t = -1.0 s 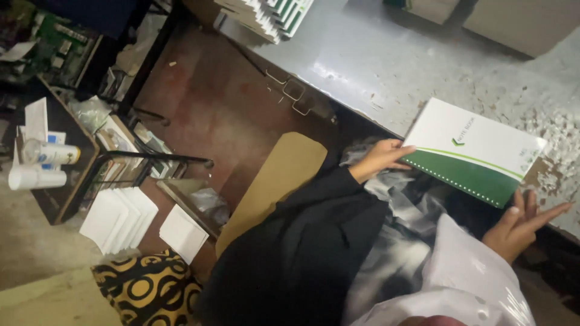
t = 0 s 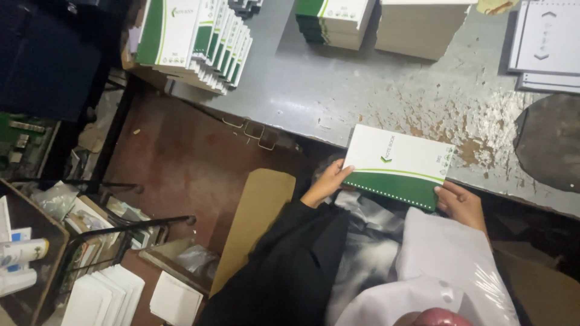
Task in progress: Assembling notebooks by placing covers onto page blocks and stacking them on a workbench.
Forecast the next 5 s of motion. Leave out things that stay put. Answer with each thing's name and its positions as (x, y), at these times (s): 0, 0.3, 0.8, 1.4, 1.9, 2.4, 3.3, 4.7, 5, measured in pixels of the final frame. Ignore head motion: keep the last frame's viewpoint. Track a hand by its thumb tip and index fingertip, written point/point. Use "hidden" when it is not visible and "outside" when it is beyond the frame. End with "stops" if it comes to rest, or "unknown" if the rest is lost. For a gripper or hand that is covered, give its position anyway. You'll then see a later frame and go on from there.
green and white notebook: (397, 168) (398, 167) (394, 168) (394, 165) (393, 165) (386, 164) (207, 24) (172, 23) (172, 23)
green and white cover sheet: (331, 8) (331, 8) (331, 8) (331, 8) (331, 8) (331, 8) (331, 8) outside (309, 4)
left hand: (352, 166)/(355, 162) (355, 168)/(356, 162) (347, 170)/(349, 161) (349, 167)/(351, 162) (349, 166)/(350, 161) (340, 162)/(343, 157) (145, 115)/(162, 100) (167, 107)/(178, 99) (213, 96)/(200, 82)
right hand: (438, 190)/(439, 182) (438, 193)/(438, 182) (436, 194)/(434, 180) (436, 191)/(436, 179) (436, 190)/(436, 178) (431, 180)/(424, 167) (241, 34)/(257, 40) (325, 30)/(320, 5) (302, 31)/(295, 32)

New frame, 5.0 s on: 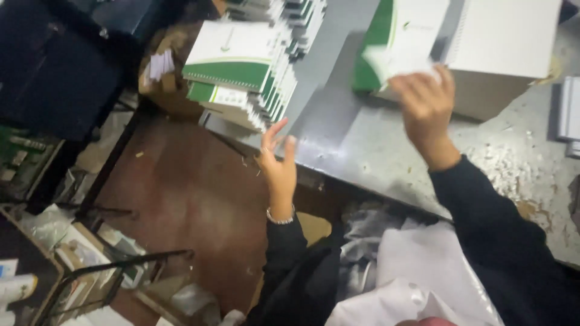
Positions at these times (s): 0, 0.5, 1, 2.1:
green and white cover sheet: (403, 60) (348, 125) (343, 132) (371, 140)
white punched page block: (504, 34) (504, 34) (524, 69) (477, 190)
left hand: (292, 138)/(281, 123) (316, 144)/(309, 137) (328, 151)/(299, 134) (454, 197)/(458, 183)
right hand: (399, 85)/(388, 84) (459, 71)/(480, 45) (532, 104)/(522, 110) outside

